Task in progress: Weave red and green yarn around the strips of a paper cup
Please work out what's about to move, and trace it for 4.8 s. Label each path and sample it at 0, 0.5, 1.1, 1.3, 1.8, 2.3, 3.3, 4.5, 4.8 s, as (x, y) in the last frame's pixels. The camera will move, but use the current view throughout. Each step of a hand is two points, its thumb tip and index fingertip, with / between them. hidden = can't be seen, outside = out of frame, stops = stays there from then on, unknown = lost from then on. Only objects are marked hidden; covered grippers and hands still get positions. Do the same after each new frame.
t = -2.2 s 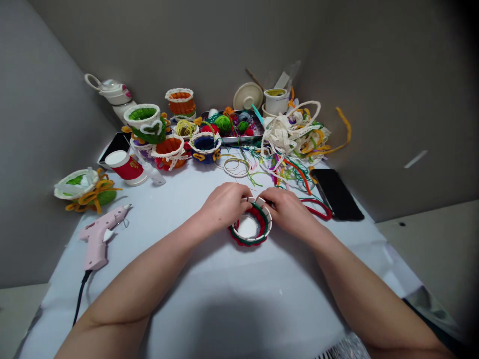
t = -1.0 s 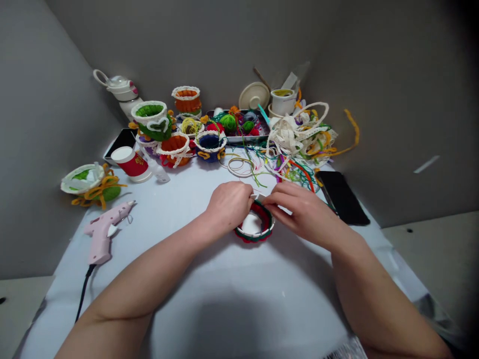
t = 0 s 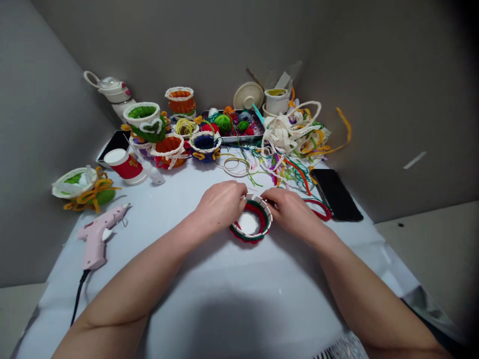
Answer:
left hand: (244, 198)/(243, 201) (241, 200)/(247, 200) (247, 198)/(246, 203) (247, 196)/(245, 201) (248, 195)/(245, 203) (246, 196)/(243, 203) (250, 202)/(253, 204) (248, 197)/(245, 202) (248, 196)/(245, 201)
right hand: (260, 202)/(261, 207) (260, 199)/(259, 204) (259, 198)/(258, 203) (261, 197)/(259, 202) (265, 198)/(267, 204) (264, 205)/(262, 210) (257, 201)/(259, 207) (257, 205)/(257, 210) (270, 210)/(269, 216)

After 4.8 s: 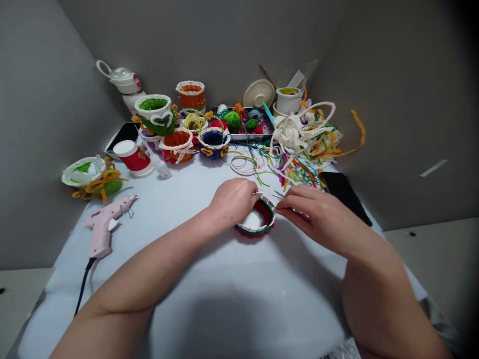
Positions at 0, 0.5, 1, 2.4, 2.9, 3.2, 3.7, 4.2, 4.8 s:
left hand: (256, 195)/(252, 200) (255, 195)/(251, 201) (254, 195)/(252, 199) (253, 197)/(251, 202) (252, 195)/(249, 202) (252, 196)/(249, 202) (255, 198)/(259, 198) (261, 204)/(264, 205) (259, 198)/(258, 202)
right hand: (279, 211)/(277, 216) (280, 207)/(280, 214) (272, 201)/(269, 205) (271, 200)/(272, 206) (278, 205)/(276, 210) (282, 200)/(280, 204) (274, 202)/(271, 207) (267, 201)/(267, 207) (275, 201)/(274, 206)

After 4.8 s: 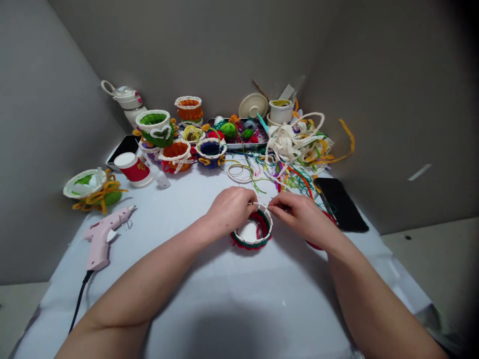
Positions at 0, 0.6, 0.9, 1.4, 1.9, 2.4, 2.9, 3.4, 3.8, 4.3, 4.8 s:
paper cup woven with red and green yarn: (251, 228) (254, 231) (254, 229) (255, 230) (255, 231) (257, 229) (254, 229) (253, 227) (252, 231) (252, 231) (249, 216)
small dark-handled scissors: (285, 208) (277, 209) (278, 206) (279, 207) (280, 206) (279, 204) (278, 205) (285, 217) (276, 237) stops
left hand: (255, 206)/(255, 209) (254, 207)/(253, 210) (254, 206)/(253, 209) (254, 207)/(254, 210) (255, 207)/(253, 210) (250, 209)/(252, 213) (250, 206)/(253, 207) (249, 206)/(249, 208) (241, 208)/(242, 210) (236, 207)/(237, 212) (230, 201)/(233, 200)
right hand: (271, 208)/(271, 213) (266, 216)/(268, 221) (280, 218)/(277, 219) (280, 221)/(278, 224) (281, 224)/(277, 228) (278, 218)/(279, 227) (273, 216)/(274, 224) (281, 216)/(270, 212) (257, 208)/(256, 210) (259, 207)/(258, 211) (268, 210)/(256, 198)

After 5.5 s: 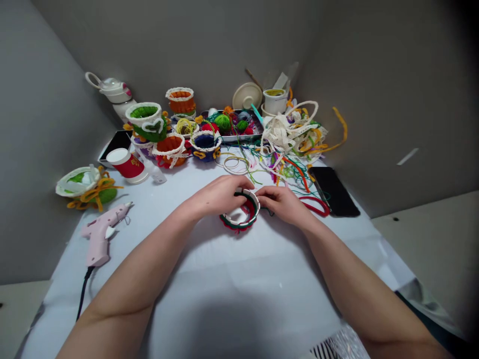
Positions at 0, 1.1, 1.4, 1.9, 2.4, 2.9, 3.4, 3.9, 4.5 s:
paper cup woven with red and green yarn: (239, 211) (246, 217) (246, 218) (245, 219) (246, 218) (250, 222) stops
left hand: (242, 198)/(252, 191) (247, 198)/(252, 198) (253, 196)/(252, 201) (250, 195)/(249, 200) (253, 195)/(250, 200) (246, 199)/(247, 201) (254, 202)/(255, 205) (258, 200)/(259, 203) (252, 197)/(253, 204)
right hand: (255, 199)/(252, 202) (258, 199)/(257, 205) (263, 199)/(263, 204) (257, 202)/(258, 207) (273, 204)/(268, 210) (260, 204)/(258, 209) (264, 203)/(260, 208) (267, 204)/(262, 209) (260, 203)/(259, 210)

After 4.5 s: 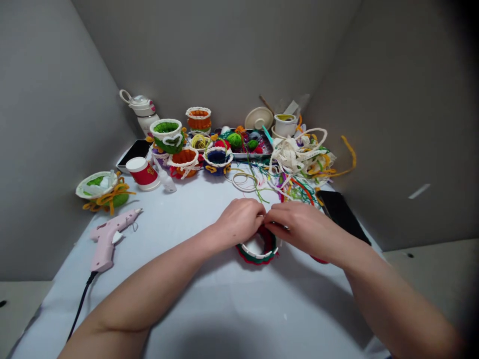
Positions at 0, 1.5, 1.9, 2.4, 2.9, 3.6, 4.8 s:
paper cup woven with red and green yarn: (257, 244) (259, 237) (258, 240) (255, 238) (254, 235) (245, 227) (249, 232)
left hand: (262, 217)/(262, 224) (264, 223)/(271, 215) (266, 221)/(267, 223) (260, 219)/(260, 220) (262, 215)/(262, 218) (248, 205)/(247, 209) (255, 214)/(257, 215)
right hand: (270, 223)/(268, 230) (274, 223)/(271, 229) (279, 224)/(275, 227) (279, 225)/(276, 231) (281, 218)/(277, 225) (272, 210)/(269, 216) (268, 214)/(267, 221)

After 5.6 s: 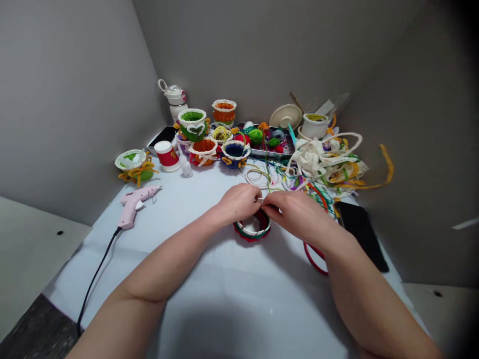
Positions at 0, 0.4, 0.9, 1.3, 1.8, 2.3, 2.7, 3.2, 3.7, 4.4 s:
left hand: (257, 203)/(257, 207) (259, 202)/(257, 207) (256, 205)/(257, 207) (257, 206)/(259, 209) (270, 211)/(270, 213) (266, 209)/(267, 214) (268, 209)/(268, 212) (268, 208)/(267, 211) (253, 207)/(251, 212) (265, 211)/(268, 214)
right hand: (267, 207)/(267, 213) (277, 212)/(277, 220) (282, 218)/(284, 225) (277, 215)/(278, 222) (282, 215)/(280, 221) (274, 212)/(276, 219) (283, 219)/(283, 227) (291, 219)/(291, 227) (281, 218)/(283, 225) (282, 217)/(282, 223)

